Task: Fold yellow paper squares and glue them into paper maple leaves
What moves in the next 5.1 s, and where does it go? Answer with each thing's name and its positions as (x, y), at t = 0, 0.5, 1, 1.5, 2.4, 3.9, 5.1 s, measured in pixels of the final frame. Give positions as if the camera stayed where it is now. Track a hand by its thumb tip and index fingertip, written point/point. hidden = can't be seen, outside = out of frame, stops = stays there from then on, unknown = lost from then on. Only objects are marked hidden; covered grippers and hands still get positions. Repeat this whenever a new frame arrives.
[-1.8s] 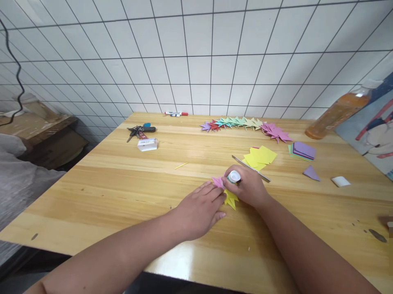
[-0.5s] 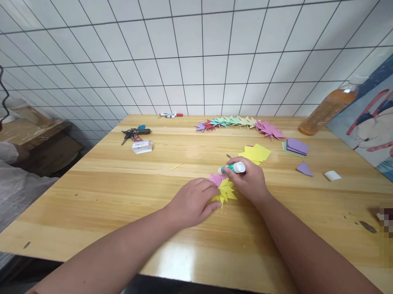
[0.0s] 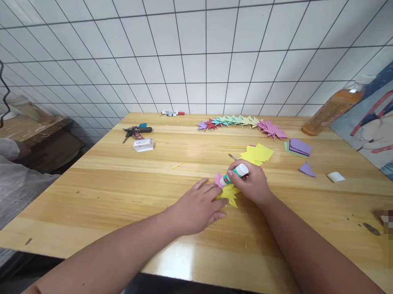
green and white glue stick: (234, 175) (227, 180) (221, 177) (221, 173) (230, 175) (290, 153) (284, 150)
yellow and pink paper maple leaf: (226, 190) (225, 194) (227, 200) (225, 195) (225, 191) (226, 185) (226, 185)
left hand: (224, 217)/(229, 203) (229, 228)/(230, 204) (231, 230)/(230, 205) (230, 231)/(231, 206) (228, 229)/(231, 204) (210, 198)/(214, 202) (177, 163)/(176, 167)
right hand: (229, 172)/(230, 173) (220, 180)/(222, 181) (213, 182)/(216, 179) (213, 178)/(216, 172) (221, 176)/(225, 178) (282, 154)/(286, 153) (244, 169)/(238, 170)

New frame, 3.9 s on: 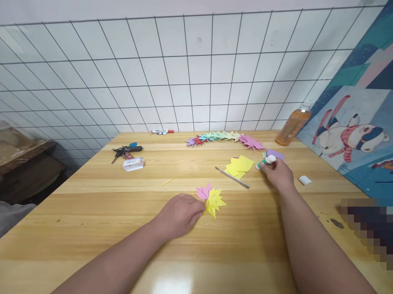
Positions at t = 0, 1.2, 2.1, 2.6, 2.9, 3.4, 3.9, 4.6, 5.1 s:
yellow and pink paper maple leaf: (211, 198) (211, 198) (211, 198) (209, 194) (203, 200) (208, 194) (205, 194) stops
thin yellow paper stem: (167, 181) (172, 179) (199, 193) (195, 183) (202, 187) hidden hidden hidden hidden
left hand: (200, 211)/(204, 215) (167, 179)/(166, 184) (195, 196)/(195, 198) (194, 188)/(194, 190) (203, 193)/(201, 196) (193, 199)/(207, 193) (196, 201)/(205, 192) (200, 203)/(206, 198) (200, 203)/(206, 196)
right hand: (261, 164)/(265, 162) (230, 180)/(225, 181) (236, 203)/(224, 204) (220, 185)/(213, 179) (200, 192)/(199, 191) (223, 190)/(220, 194) (215, 198)/(216, 203) stops

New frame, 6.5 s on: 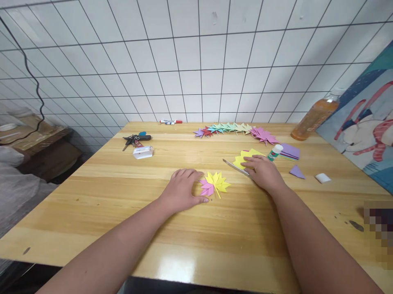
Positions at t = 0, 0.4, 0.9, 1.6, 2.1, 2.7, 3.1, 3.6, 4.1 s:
yellow and pink paper maple leaf: (214, 184) (214, 184) (214, 184) (212, 186) (211, 185) (211, 185) (213, 181) (214, 176) (214, 176)
small folded yellow paper piece: (240, 160) (232, 165) (210, 180) (211, 181) (212, 180) (213, 180) (212, 178) stops
left hand: (207, 200)/(205, 176) (206, 187)/(205, 170) (205, 181)/(205, 184) (207, 180)/(204, 184) (208, 181)/(204, 184) (210, 185)/(211, 187) (213, 196)/(216, 189) (214, 209)/(215, 186) (213, 209)/(215, 184)
right hand: (248, 168)/(242, 165) (240, 164)/(239, 162) (218, 178)/(218, 176) (222, 181)/(216, 181) (221, 180)/(216, 182) (220, 180)/(217, 183) (221, 186)/(214, 184) (220, 199)/(213, 184) (220, 196)/(212, 183)

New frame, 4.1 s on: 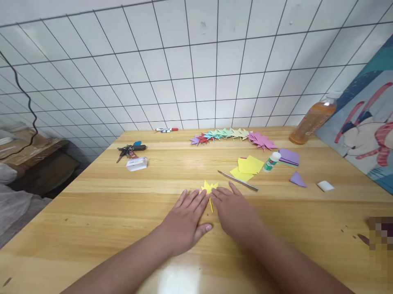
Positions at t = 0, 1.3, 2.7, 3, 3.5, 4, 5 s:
yellow and pink paper maple leaf: (209, 189) (193, 186) (203, 195) (204, 191) (197, 188) (191, 195) (195, 228)
thin yellow paper stem: (211, 205) hidden (213, 199) (214, 192) (202, 198) (201, 200) (199, 205)
left hand: (210, 226)/(212, 196) (193, 192)/(195, 174) (169, 171)/(173, 166) (166, 170)/(171, 163) (187, 191)/(198, 180) (192, 194)/(186, 177) (190, 222)/(197, 217)
right hand: (218, 210)/(209, 195) (218, 198)/(222, 201) (219, 203)/(222, 203) (221, 194)/(221, 199) (204, 202)/(210, 204) (207, 210)/(206, 183) (212, 213)/(204, 212)

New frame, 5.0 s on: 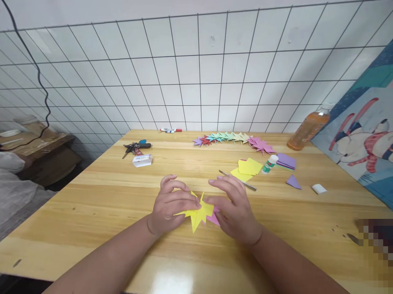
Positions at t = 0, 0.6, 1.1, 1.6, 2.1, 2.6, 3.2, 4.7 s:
yellow and pink paper maple leaf: (200, 212) (201, 206) (204, 216) (204, 219) (203, 201) (197, 177) (200, 179) (209, 172)
thin yellow paper stem: (202, 197) (204, 191) (206, 197) (208, 200) (204, 192) (202, 187) (205, 189) (212, 181)
left hand: (194, 211)/(200, 207) (190, 195)/(195, 195) (190, 201)/(199, 204) (190, 203)/(199, 208) (196, 198)/(197, 195) (197, 186)/(198, 178) (200, 186)/(202, 177) (186, 173)/(191, 172)
right hand: (214, 205)/(206, 203) (215, 206)/(211, 207) (212, 215)/(204, 202) (215, 208)/(206, 209) (209, 205)/(207, 186) (208, 195)/(204, 194) (208, 193)/(207, 193) (214, 186)/(213, 187)

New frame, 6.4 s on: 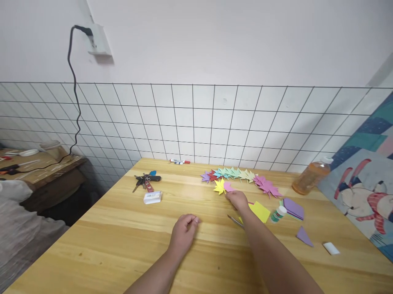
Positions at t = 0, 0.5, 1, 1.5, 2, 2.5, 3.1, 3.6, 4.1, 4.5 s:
yellow paper square: (262, 212) (262, 212) (262, 212) (261, 210) (254, 214) (239, 225) (221, 227) (223, 229) (223, 233) (223, 233)
left hand: (198, 218)/(200, 223) (198, 218)/(200, 224) (197, 217)/(199, 223) (198, 219)/(199, 225) (200, 221)/(200, 227) (215, 230)/(225, 244) (221, 225)/(220, 232) (225, 233)/(224, 234) (223, 234)/(222, 241) (223, 234)/(221, 242)
right hand: (227, 195)/(227, 199) (223, 195)/(222, 200) (223, 196)/(221, 200) (257, 221)/(257, 210) (259, 222)/(255, 220) (246, 238)/(237, 230) (224, 235)/(222, 235) (226, 232)/(225, 225) (227, 230)/(226, 235) (227, 230)/(228, 236)

